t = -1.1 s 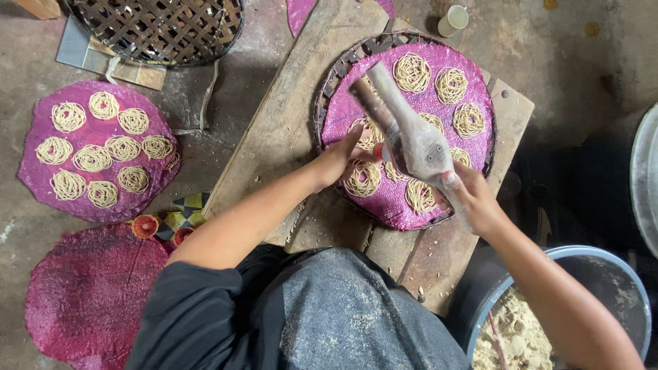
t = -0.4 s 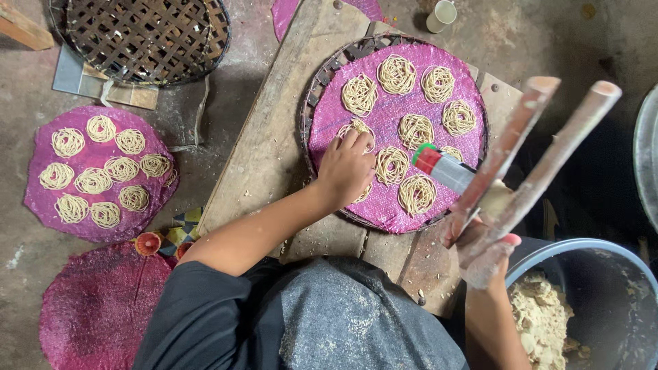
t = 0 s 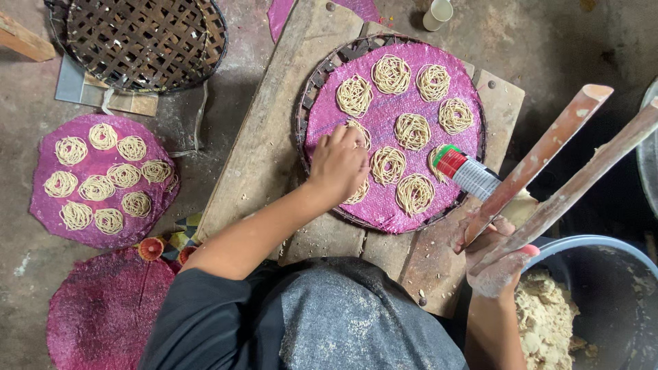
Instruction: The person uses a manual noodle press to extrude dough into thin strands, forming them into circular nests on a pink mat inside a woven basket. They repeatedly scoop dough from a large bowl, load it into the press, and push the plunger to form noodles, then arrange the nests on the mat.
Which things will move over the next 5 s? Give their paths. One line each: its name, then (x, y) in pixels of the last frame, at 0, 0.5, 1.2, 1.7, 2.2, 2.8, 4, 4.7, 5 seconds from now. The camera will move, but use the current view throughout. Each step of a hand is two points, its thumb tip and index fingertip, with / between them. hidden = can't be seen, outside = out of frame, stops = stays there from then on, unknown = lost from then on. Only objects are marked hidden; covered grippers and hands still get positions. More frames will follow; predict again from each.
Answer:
wooden noodle press with can barrel: (516, 206) (512, 206) (514, 204) (514, 200) (553, 137) (551, 128) (482, 162) (645, 307) (636, 291)
round crimson woven mat: (113, 313) (113, 313) (113, 313) (113, 313) (113, 313) (113, 313) (56, 297) (463, 85) (412, 133)
left hand: (364, 167)/(356, 168) (350, 171)/(357, 168) (350, 173)/(365, 167) (346, 170)/(360, 168) (316, 131)/(306, 117) (303, 114)/(292, 86) (47, 282)/(47, 285) (421, 36)/(439, 14) (348, 88)/(356, 70)
right hand: (539, 260)/(477, 214) (536, 255)/(470, 216) (537, 253)/(474, 215) (536, 250)/(471, 213) (559, 172)/(518, 156) (553, 171)/(526, 149) (485, 220)/(429, 171) (616, 362)/(561, 285) (614, 344)/(561, 277)

